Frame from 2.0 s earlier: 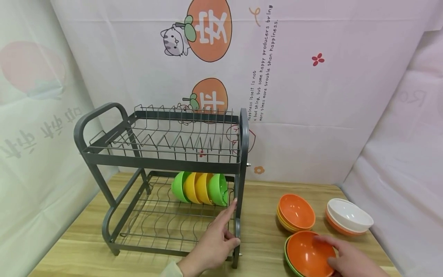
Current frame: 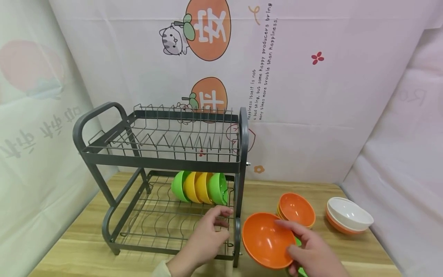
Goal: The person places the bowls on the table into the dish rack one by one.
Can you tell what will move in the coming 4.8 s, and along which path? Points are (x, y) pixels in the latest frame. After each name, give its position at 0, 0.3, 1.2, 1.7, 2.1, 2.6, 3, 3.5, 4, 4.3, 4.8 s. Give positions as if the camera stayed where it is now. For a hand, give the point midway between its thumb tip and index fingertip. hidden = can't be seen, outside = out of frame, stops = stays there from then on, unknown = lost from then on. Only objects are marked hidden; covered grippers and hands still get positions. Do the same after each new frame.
orange plastic bowl: (268, 241) (261, 241) (239, 240) (214, 229) (208, 227) (173, 206) (157, 190) (165, 183) (169, 185) stops
left hand: (237, 222) (238, 226) (230, 232) (209, 224) (203, 223) (177, 204) (164, 187) (173, 180) (177, 181) stops
right hand: (284, 236) (276, 236) (255, 233) (246, 214) (239, 212) stops

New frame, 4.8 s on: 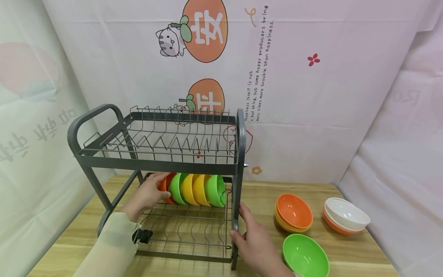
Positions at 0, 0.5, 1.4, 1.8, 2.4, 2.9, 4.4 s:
left hand: (174, 183) (173, 183) (180, 182) (220, 206) (240, 209) (242, 213) (240, 214)
right hand: (237, 215) (237, 214) (237, 215) (236, 215) (237, 215) (249, 219) (320, 252)

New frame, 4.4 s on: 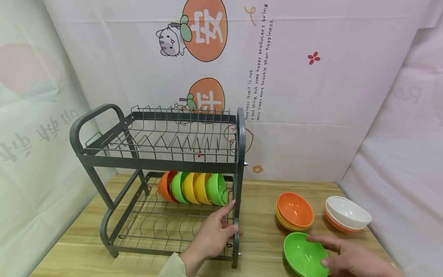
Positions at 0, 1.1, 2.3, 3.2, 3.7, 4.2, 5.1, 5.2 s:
green plastic bowl: (306, 255) (290, 249) (251, 246) (232, 245) (212, 239) (209, 237) (158, 215) (152, 209)
left hand: (241, 213) (241, 212) (236, 229) (225, 231) (207, 226) (203, 224) (167, 209) (160, 203)
right hand: (320, 250) (302, 248) (264, 243) (257, 220) (241, 211) (238, 214) stops

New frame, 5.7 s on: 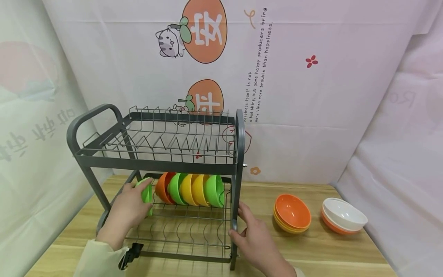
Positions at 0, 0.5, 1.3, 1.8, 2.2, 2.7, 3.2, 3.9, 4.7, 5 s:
green plastic bowl: (147, 194) (150, 189) stops
left hand: (156, 191) (158, 187) (161, 183) (161, 184) (162, 184) (160, 182) (188, 201) (230, 216) (241, 218) (241, 219)
right hand: (235, 215) (235, 216) (235, 216) (235, 216) (235, 216) (235, 216) (235, 216) (236, 217) (260, 211) (275, 205)

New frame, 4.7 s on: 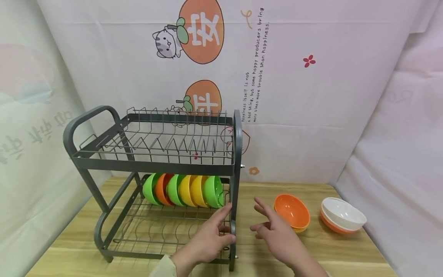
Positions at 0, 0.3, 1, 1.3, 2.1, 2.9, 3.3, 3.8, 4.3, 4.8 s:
white plastic bowl: (343, 212) (343, 212) (343, 212) (343, 212) (340, 211) (341, 208) (341, 206) (341, 203) (318, 201) (284, 217)
right hand: (259, 211) (274, 206) (350, 190) (364, 199) (363, 214) unknown

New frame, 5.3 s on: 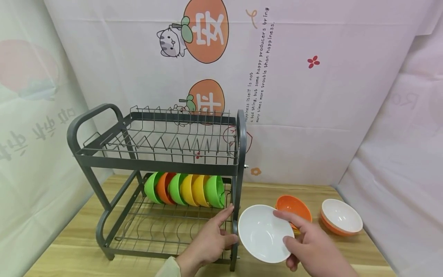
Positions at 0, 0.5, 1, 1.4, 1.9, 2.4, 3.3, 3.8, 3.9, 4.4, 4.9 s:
white plastic bowl: (266, 234) (261, 234) (256, 237) (251, 239) (237, 240) (209, 233) (199, 227) (195, 226) (193, 226) (163, 226) (138, 205)
left hand: (241, 222) (232, 214) (244, 229) (245, 234) (232, 233) (207, 229) (198, 223) (195, 222) (194, 222) (172, 222) (152, 207)
right hand: (282, 226) (279, 227) (273, 229) (266, 231) (263, 224) (250, 216) (237, 215) stops

